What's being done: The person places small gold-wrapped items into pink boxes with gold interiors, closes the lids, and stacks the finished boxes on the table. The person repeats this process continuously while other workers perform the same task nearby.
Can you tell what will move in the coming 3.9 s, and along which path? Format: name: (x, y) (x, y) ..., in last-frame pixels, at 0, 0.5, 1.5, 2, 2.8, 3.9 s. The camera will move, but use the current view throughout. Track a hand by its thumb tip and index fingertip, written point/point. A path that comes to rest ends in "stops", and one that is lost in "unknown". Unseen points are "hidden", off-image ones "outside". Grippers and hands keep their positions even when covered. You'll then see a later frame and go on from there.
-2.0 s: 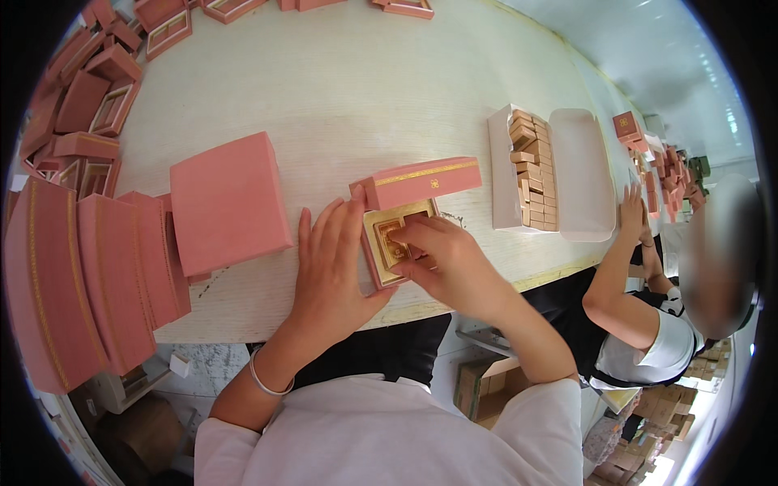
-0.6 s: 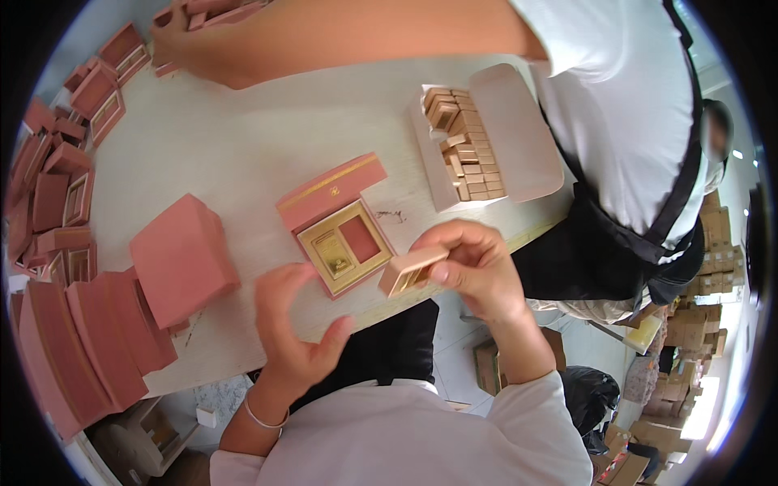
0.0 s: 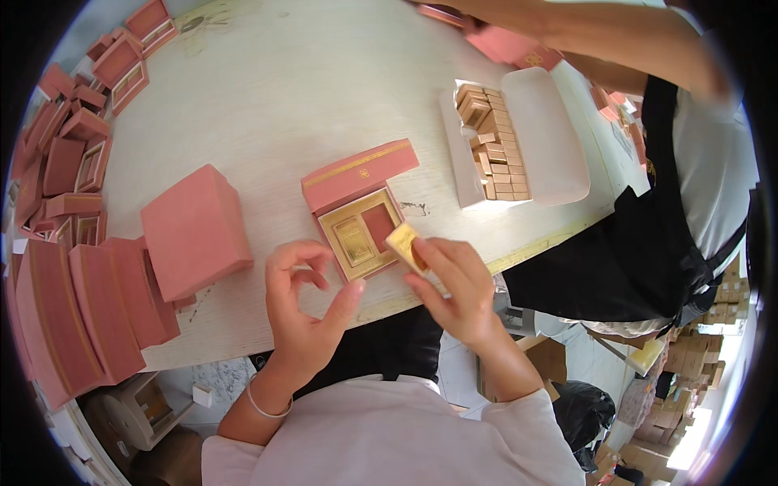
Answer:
pink hinged gift box: (359, 209) (360, 210) (364, 211) (366, 209) (415, 241) (53, 320)
small gold bar: (407, 247) (382, 229) (380, 228) (385, 224) hidden hidden
left hand: (364, 292)/(317, 230) (364, 281)/(308, 203) (362, 279)/(313, 208) (365, 276)/(302, 199) (419, 339)/(302, 233) (26, 239)/(44, 252)
right hand: (402, 285)/(411, 245) (398, 259)/(384, 224) (409, 234)/(393, 229) (407, 161)/(405, 132) (406, 300)/(448, 235) (70, 152)/(48, 140)

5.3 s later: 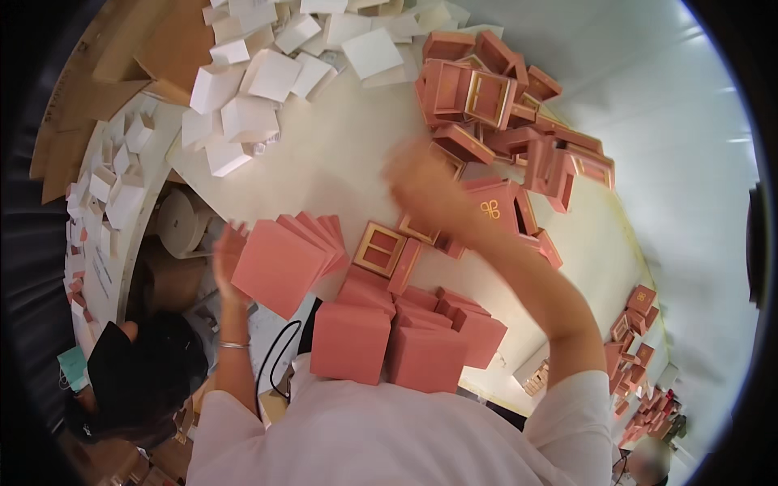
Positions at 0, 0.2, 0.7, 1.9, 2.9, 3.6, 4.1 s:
pink hinged gift box: (428, 358) (428, 358) (428, 358) (428, 358) (428, 358) (431, 346) (446, 337)
pile of open pink boxes: (498, 152) (506, 161) (534, 166) (569, 187) (577, 205) stops
stack of closed pink boxes: (282, 261) hidden hidden hidden (323, 232) stops
stack of closed pink boxes: (353, 334) (353, 334) (353, 334) (353, 334) (360, 315) (374, 303) (374, 303)
stack of closed pink boxes: (424, 334) (424, 334) (424, 334) (424, 334) (424, 334) (434, 312) (436, 316)
right hand: (396, 194)/(390, 177) (383, 262)/(370, 247) (526, 241)/(521, 227) (446, 117)/(451, 87) (430, 386)/(452, 369) (416, 359)/(438, 343) (498, 363)/(525, 351)

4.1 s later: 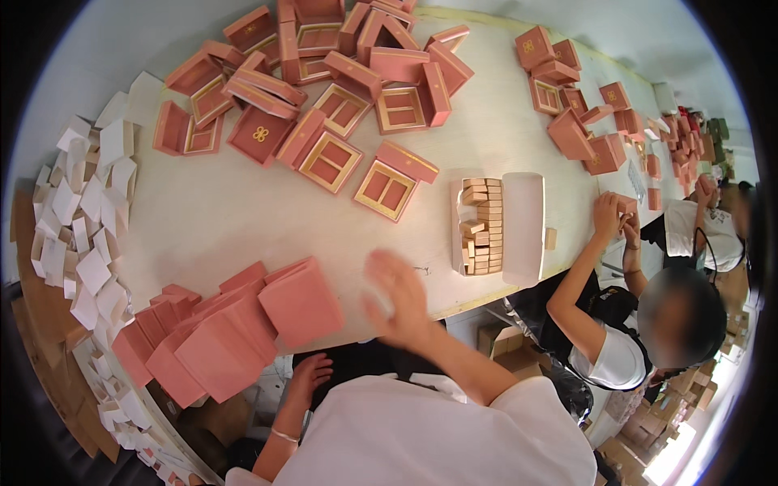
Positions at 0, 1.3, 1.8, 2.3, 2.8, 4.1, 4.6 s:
pink hinged gift box: (395, 182) (376, 260) (386, 273) (387, 274) stops
small gold bar: hidden (440, 304) (395, 321) (384, 294) stops
left hand: (313, 357)/(322, 354) (398, 316)/(389, 290) (391, 315)/(387, 294) (388, 301)/(356, 268) stops
right hand: (352, 306)/(355, 273) (461, 293)/(447, 285) (397, 331)/(402, 315) (390, 305)/(388, 292) (399, 308)/(387, 292) (395, 296)/(379, 284) (465, 243)/(466, 233)

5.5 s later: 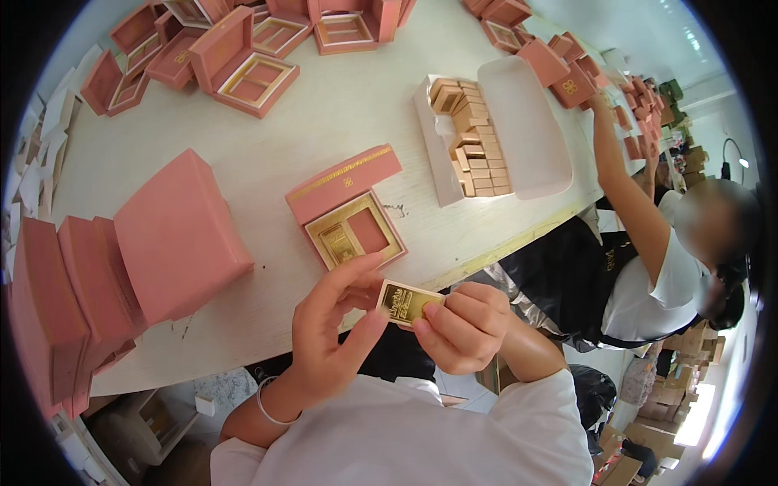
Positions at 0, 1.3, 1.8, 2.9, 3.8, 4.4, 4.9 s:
pink hinged gift box: (348, 211) (347, 216) (348, 215) (341, 225) (205, 276) (152, 248) (152, 248)
pink hinged gift box: (243, 63) (243, 63) (243, 63) (243, 63) (243, 63) (258, 62) (340, 202)
small gold bar: (410, 305) (366, 234) (364, 230) (368, 231) hidden hidden hidden
left hand: (382, 315)/(372, 260) (360, 281)/(288, 202) (362, 279)/(289, 204) (356, 287)/(271, 207) (401, 341)/(513, 349) (365, 351)/(377, 330) (355, 281)/(305, 204)
right hand: (416, 310)/(418, 321) (379, 261)/(377, 241) (395, 256)/(380, 243) (349, 174)/(339, 161) (314, 291)/(326, 153) (271, 126)/(267, 98) (450, 161)/(451, 143)

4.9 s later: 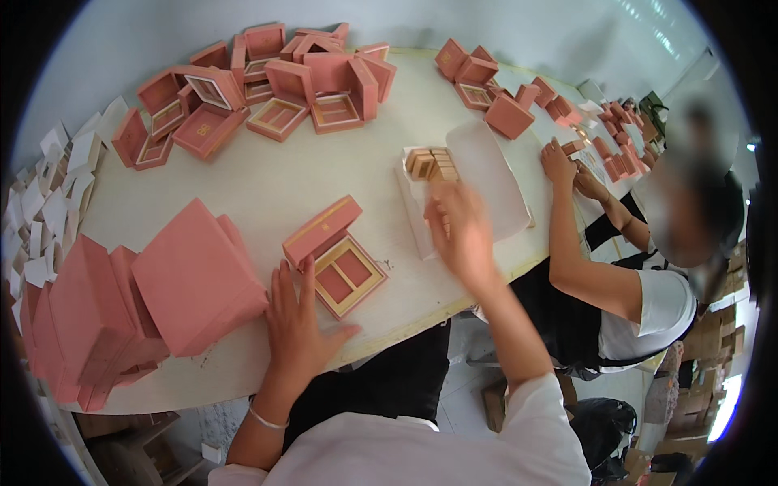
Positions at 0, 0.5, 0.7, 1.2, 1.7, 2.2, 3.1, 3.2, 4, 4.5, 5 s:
pink hinged gift box: (336, 258) (347, 275) stops
small gold bar: hidden (419, 171) (432, 188) (367, 353) (365, 328) (348, 296) stops
small gold bar: hidden hidden hidden hidden hidden hidden hidden hidden hidden (441, 191) (383, 328)
left hand: (353, 325)/(308, 260) (358, 333)/(327, 277) (359, 338)/(320, 285) (352, 336)/(343, 298) (364, 339)/(345, 307) (353, 335)/(297, 266) (366, 335)/(308, 268) (367, 334)/(308, 267) (358, 335)/(305, 273) (359, 343)/(301, 290) (371, 344)/(360, 305)
right hand: (425, 218)/(424, 204) (425, 175)/(422, 159) (440, 199)/(436, 177) (381, 358)/(387, 344) (368, 354)/(368, 331) (358, 323)/(356, 304) (380, 316)/(355, 301) (380, 313)/(354, 299) (412, 257)/(411, 246) (460, 197)/(454, 187) (401, 357)/(413, 335)

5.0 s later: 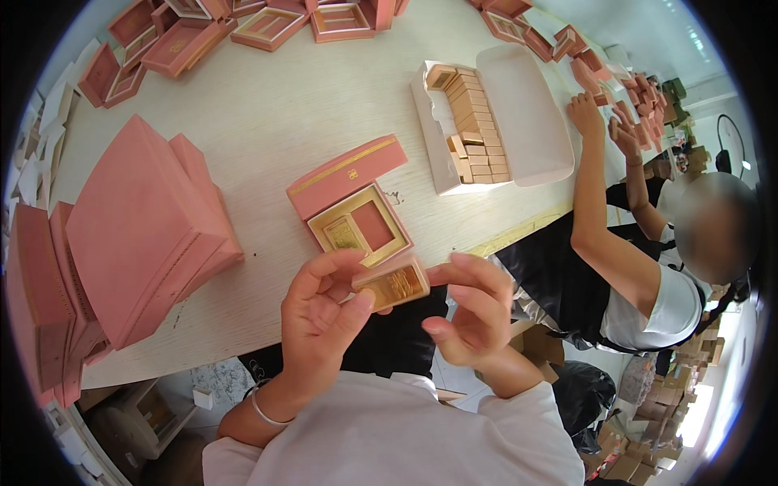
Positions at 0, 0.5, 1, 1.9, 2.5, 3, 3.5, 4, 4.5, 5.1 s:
pink hinged gift box: (349, 204) (349, 204) (350, 210) (353, 211) (379, 267) (43, 170) (88, 210) stops
pink hinged gift box: (348, 18) (348, 18) (348, 18) (348, 18) (348, 18) (348, 18) (356, 2) (355, 192) (351, 192) (372, 191)
small gold bar: (391, 284) (385, 231) (371, 227) (374, 227) hidden hidden hidden hidden hidden hidden
left hand: (376, 304)/(363, 253) (359, 298)/(297, 226) (354, 284)/(292, 205) (355, 279)/(288, 203) (394, 315)/(336, 229) (166, 254)/(209, 8) (400, 418)/(434, 395) (352, 309)/(337, 257) (346, 262)/(333, 200) (400, 300)/(392, 233)
right hand: (411, 320)/(430, 296) (398, 261)/(393, 228) (387, 254)/(373, 229) (406, 150)/(411, 119) (388, 312)/(399, 274) (299, 226)/(369, 9) (319, 61)/(340, 27) (377, 263)/(384, 243) (444, 145)/(444, 143) (445, 271)/(437, 231)

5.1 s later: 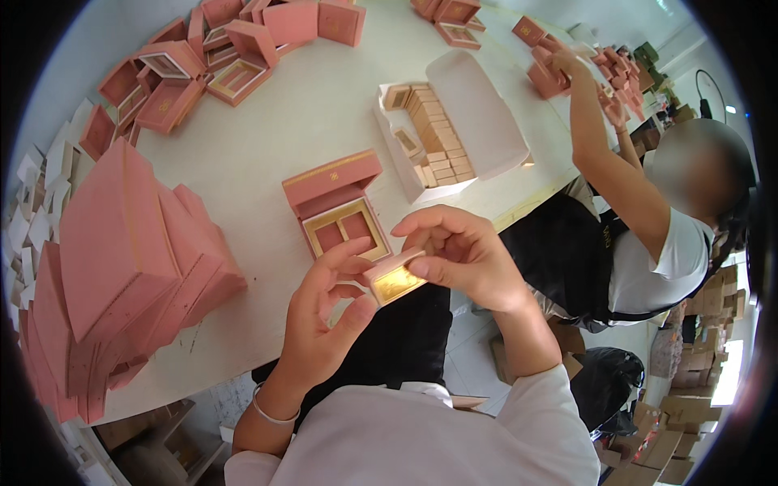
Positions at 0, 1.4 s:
pink hinged gift box: (337, 209) (345, 222)
small gold bar: (396, 278) (347, 255)
left hand: (375, 299)/(361, 243) (354, 288)/(293, 218)
right hand: (410, 267)/(397, 234) (368, 275)/(347, 251)

